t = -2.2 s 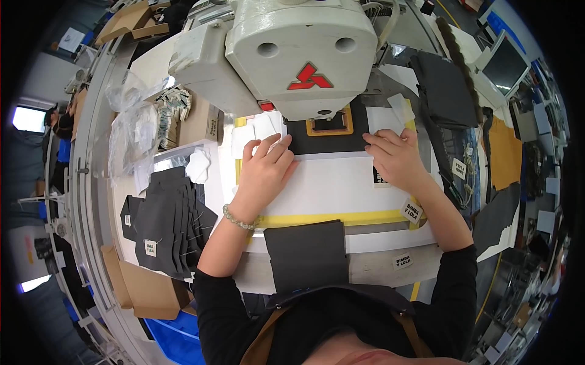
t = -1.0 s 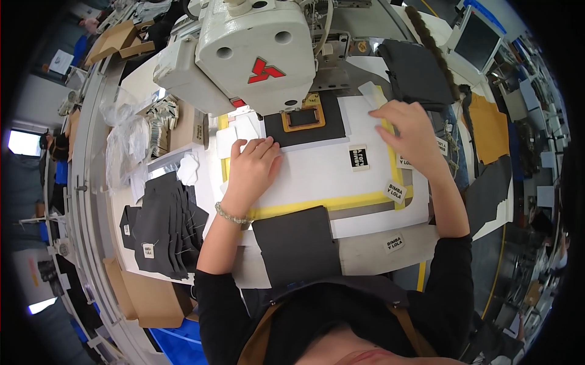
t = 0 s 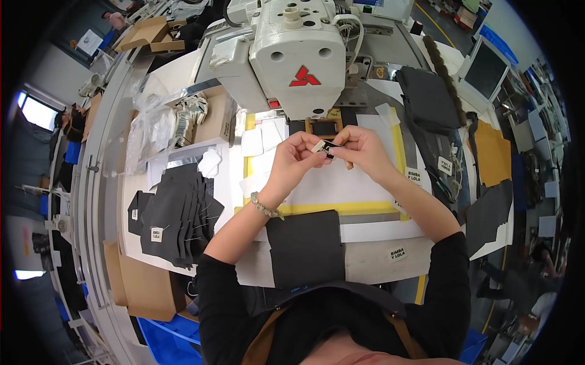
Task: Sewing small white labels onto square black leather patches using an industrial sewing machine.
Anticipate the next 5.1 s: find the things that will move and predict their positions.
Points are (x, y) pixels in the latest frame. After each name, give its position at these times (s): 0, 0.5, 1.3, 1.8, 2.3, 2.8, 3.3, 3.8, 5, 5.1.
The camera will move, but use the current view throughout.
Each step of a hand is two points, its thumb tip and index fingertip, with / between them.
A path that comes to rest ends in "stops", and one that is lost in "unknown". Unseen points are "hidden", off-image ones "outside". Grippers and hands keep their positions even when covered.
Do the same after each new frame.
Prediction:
black leather patch: (322, 126) (322, 126) (322, 126) (319, 133) (315, 137) (314, 137) (320, 138) (321, 137) (317, 131) (311, 135)
white Bimba y Lola label: (324, 149) (320, 132) (319, 128) (322, 127) (318, 129) (321, 128) (320, 130) (318, 129) (318, 125) (311, 128)
left hand: (324, 155)/(322, 142) (314, 146)/(320, 137) (325, 162)/(323, 140) (326, 166)/(317, 133) (320, 160)/(300, 124) (320, 160)/(302, 122) (317, 161)/(301, 125) (311, 161)/(298, 124) (293, 148)/(290, 126) (293, 153)/(297, 132)
right hand: (332, 151)/(337, 148) (331, 140)/(328, 135) (330, 139)/(326, 132) (339, 157)/(329, 138) (334, 147)/(321, 136) (340, 145)/(324, 133) (339, 146)/(323, 135) (337, 144)/(320, 135) (343, 145)/(331, 138) (338, 149)/(325, 143)

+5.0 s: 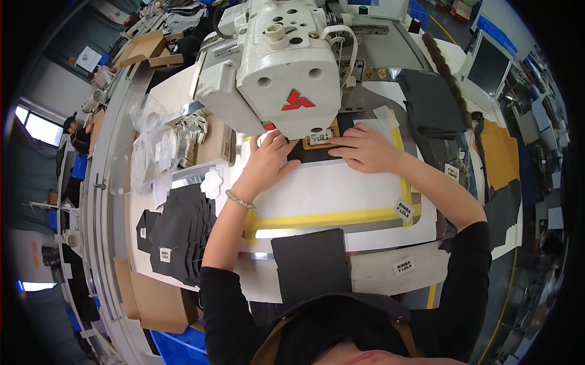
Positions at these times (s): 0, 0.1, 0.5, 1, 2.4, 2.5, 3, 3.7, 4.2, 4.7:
black leather patch: (317, 150) (312, 155) (316, 159) (315, 161) (316, 163) (317, 162) (318, 148) (310, 148) (329, 152) (331, 151)
white Bimba y Lola label: (320, 138) (313, 142) (315, 143) (310, 146) (308, 142) (309, 142) (310, 143) stops
left hand: (296, 163)/(291, 141) (296, 169)/(299, 147) (303, 166)/(309, 151) (299, 161)/(303, 151) (303, 160)/(312, 152) (304, 160)/(314, 152) (296, 150)/(311, 141) (285, 156)/(286, 142) (298, 166)/(303, 164) (311, 162)/(306, 164)
right hand: (347, 157)/(334, 152) (342, 162)/(328, 157) (337, 162)/(330, 156) (338, 162)/(331, 155) (335, 165)/(330, 159) (336, 165)/(331, 159) (337, 146)/(339, 143) (339, 142)/(337, 141) (359, 150)/(355, 149) (349, 160)/(354, 147)

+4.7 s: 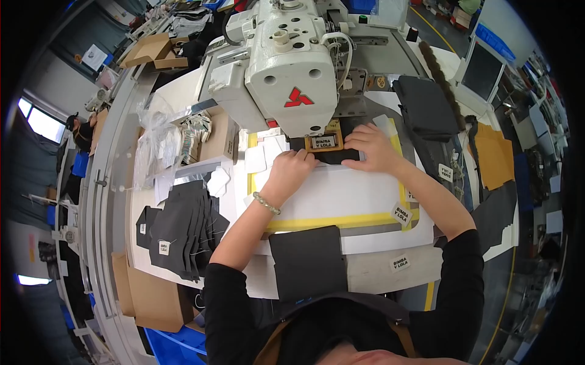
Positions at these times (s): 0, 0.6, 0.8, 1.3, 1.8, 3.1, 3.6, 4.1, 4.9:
black leather patch: (329, 152) (325, 151) (325, 154) (329, 195) (323, 203) (319, 227) (312, 227) (316, 245) (323, 236)
white Bimba y Lola label: (324, 141) (324, 143) (327, 154) (339, 212) (333, 216) (331, 231) (328, 245) (326, 257) (330, 251)
green and black thread snips: hidden hidden hidden (443, 191) (441, 193) (331, 185) (373, 170) (424, 176) (423, 176)
left hand: (310, 162)/(304, 165) (302, 167)/(307, 161) (305, 174)/(310, 167) (326, 243)/(337, 235) (323, 245)/(335, 236) (339, 265)/(351, 256) (290, 241)/(285, 235) (313, 287)/(316, 285) (302, 259)/(307, 254)
right hand: (346, 161)/(350, 149) (357, 158)/(349, 153) (361, 166)/(353, 160) (382, 221)/(378, 212) (440, 194)/(445, 187) (350, 184)/(332, 177) (382, 175)/(373, 158) (425, 178)/(423, 160) (423, 178)/(423, 164)

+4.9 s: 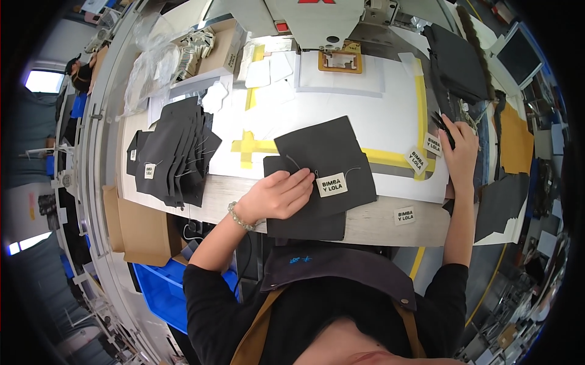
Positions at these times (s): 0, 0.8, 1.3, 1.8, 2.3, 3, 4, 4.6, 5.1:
black leather patch: (325, 166) (331, 164) (331, 163) (333, 163) (311, 133) (159, 158) (166, 163) stops
white Bimba y Lola label: (332, 184) (332, 180) (332, 180) (333, 180) (249, 170) (153, 162) (157, 178) stops
translucent white reinforcement sticker: hidden hidden hidden hidden hidden hidden (244, 132) (257, 114) (259, 112)
white sticker backing paper: hidden hidden hidden hidden hidden hidden (244, 132) (257, 114) (259, 112)
left hand: (299, 189)/(305, 185) (299, 177)/(309, 170) (294, 185)/(312, 169) (325, 210)/(337, 204) (275, 126)/(276, 122) (137, 181)/(137, 175) (242, 127)/(242, 111) (258, 123)/(252, 106) (257, 124)/(260, 104)
right hand: (443, 132)/(445, 117) (376, 197)/(366, 189) (368, 200)/(351, 190) (370, 200)/(353, 188) (407, 175)/(397, 164) (399, 172)/(388, 161) (403, 176)/(396, 165) (406, 227)/(417, 210) (402, 222)/(407, 217)

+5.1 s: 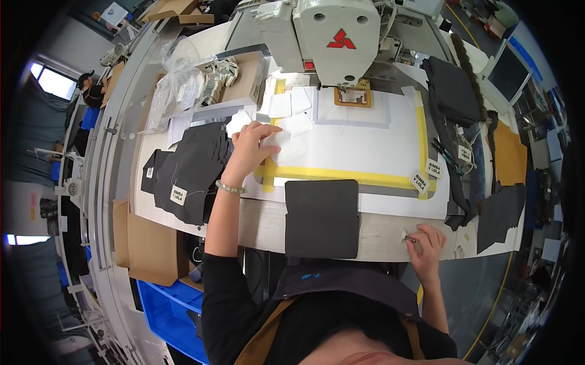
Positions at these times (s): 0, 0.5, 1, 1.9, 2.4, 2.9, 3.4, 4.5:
white Bimba y Lola label: (407, 237) (422, 163) (412, 154) hidden hidden hidden hidden hidden
translucent white reinforcement sticker: (277, 141) (277, 141) (263, 143) (352, 125) (351, 126) (361, 131) (363, 117) (366, 119)
white sticker backing paper: (277, 141) (278, 141) (263, 143) (352, 125) (351, 126) (353, 140) (311, 136) hidden
left hand: (275, 153)/(278, 134) (276, 153)/(277, 135) (267, 148)/(265, 140) (343, 124)/(345, 111) (340, 122)/(342, 109) (344, 134)/(353, 119) (303, 126)/(307, 125) (354, 132)/(356, 126)
right hand: (409, 242)/(413, 236) (426, 170)/(428, 163) (418, 144)/(421, 133) (363, 121)/(365, 123) (368, 127)/(368, 130) (367, 126)/(369, 131) (374, 116)/(377, 120) (375, 121)/(378, 119)

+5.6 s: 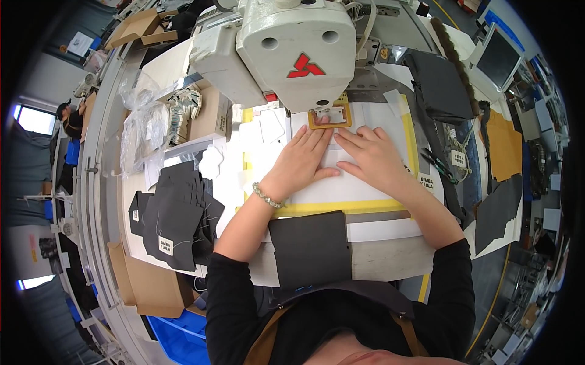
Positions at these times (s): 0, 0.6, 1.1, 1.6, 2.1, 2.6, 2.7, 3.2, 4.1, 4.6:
black leather patch: (310, 248) (310, 248) (310, 248) (310, 248) (310, 248) (310, 248) (310, 248) (315, 250) (314, 249) (336, 244)
left hand: (338, 174)/(327, 128) (336, 168)/(319, 125) (347, 161)/(335, 121) (346, 154)/(336, 119) (325, 138)/(337, 117) (315, 167)/(327, 141) (317, 196)/(326, 169) (321, 226)/(322, 208) (322, 221)/(323, 214) (345, 243)/(357, 244)
right hand: (342, 164)/(340, 136) (338, 164)/(336, 131) (341, 162)/(336, 136) (337, 162)/(335, 136) (366, 181)/(362, 157) (378, 236)/(376, 224) (372, 242)/(370, 230) (352, 248)/(350, 234) (353, 248)/(354, 230) (362, 261)/(351, 253)

